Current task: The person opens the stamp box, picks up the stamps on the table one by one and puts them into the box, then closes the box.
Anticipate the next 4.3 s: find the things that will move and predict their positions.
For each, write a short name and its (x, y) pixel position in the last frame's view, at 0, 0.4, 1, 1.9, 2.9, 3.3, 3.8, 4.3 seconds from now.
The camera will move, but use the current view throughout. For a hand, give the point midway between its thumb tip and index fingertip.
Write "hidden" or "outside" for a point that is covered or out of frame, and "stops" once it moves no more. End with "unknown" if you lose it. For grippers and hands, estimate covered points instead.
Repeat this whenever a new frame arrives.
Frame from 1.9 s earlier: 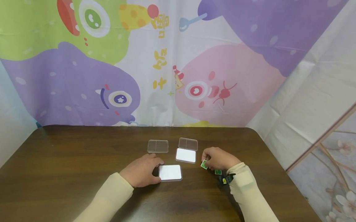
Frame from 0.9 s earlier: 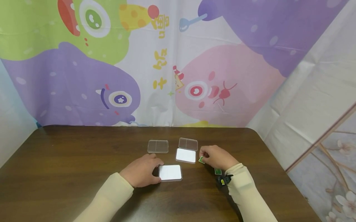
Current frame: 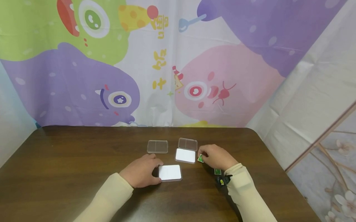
small green stamp: (201, 158) (201, 156) (184, 157) (164, 172) stops
right hand: (197, 155) (198, 153) (182, 154) (162, 168) (163, 169) stops

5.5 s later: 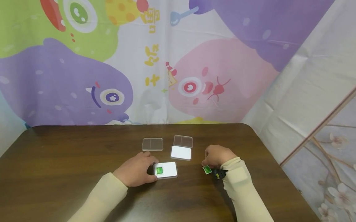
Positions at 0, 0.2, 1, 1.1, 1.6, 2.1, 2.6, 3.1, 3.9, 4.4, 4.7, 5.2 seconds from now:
small green stamp: (207, 170) (207, 170) (199, 172) (199, 170) (199, 170) (198, 167) (197, 165) stops
right hand: (203, 162) (202, 162) (198, 165) (198, 166) (197, 167) (196, 164) (194, 162) (191, 164) (193, 165) (193, 163) stops

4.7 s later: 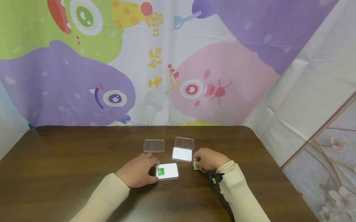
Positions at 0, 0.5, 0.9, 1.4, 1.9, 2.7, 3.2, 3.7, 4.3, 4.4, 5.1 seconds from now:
small green stamp: (197, 165) (197, 166) (197, 166) (192, 161) (174, 164) (172, 169) stops
right hand: (194, 163) (193, 163) (194, 162) (190, 159) (171, 164) (169, 169) (169, 165) (170, 167) (179, 155) (183, 152) (183, 153)

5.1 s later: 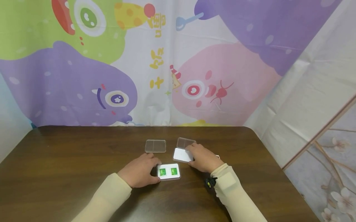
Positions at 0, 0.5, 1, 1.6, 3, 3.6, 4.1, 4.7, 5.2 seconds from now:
white stamp box base: (169, 171) (169, 171) (169, 171) (169, 171) (166, 171) (159, 166) (156, 163) (153, 159) (152, 158)
small green stamp: (163, 172) (163, 172) (163, 172) (163, 172) (160, 171) (153, 166) (150, 163) (147, 160) (147, 159)
small green stamp: (174, 171) (174, 171) (174, 171) (174, 171) (171, 171) (164, 164) (161, 162) (158, 158) (158, 158)
left hand: (159, 170) (159, 170) (159, 170) (159, 170) (158, 170) (151, 165) (149, 163) (146, 158) (152, 156)
right hand: (185, 154) (185, 155) (186, 155) (187, 158) stops

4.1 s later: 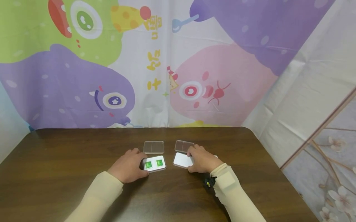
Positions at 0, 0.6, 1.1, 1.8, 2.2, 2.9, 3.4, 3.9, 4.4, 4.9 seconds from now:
white stamp box base: (184, 160) (184, 161) (184, 162) (176, 175) (171, 176) stops
blue landscape stamp: hidden hidden hidden (210, 159) (210, 159) (210, 159) (210, 160) (207, 159) (200, 156) (200, 154)
blue landscape stamp: hidden hidden hidden (215, 161) (215, 161) (215, 161) (211, 160) (207, 158) (201, 156) (203, 158)
left hand: (147, 164) (144, 159) (150, 157) (162, 171) (161, 174) stops
right hand: (187, 160) (187, 160) (186, 161) (178, 173) (174, 173) (205, 155) (205, 157) (204, 159) (197, 155) (196, 155)

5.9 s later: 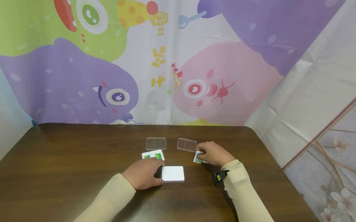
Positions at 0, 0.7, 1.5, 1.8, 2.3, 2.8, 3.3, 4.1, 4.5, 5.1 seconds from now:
blue landscape stamp: (198, 157) (199, 156) (196, 151) (176, 164) (170, 171) (168, 173) stops
right hand: (195, 154) (195, 154) (191, 149) (174, 160) (168, 167) (169, 166) (168, 169) (183, 156) (200, 154) (203, 155)

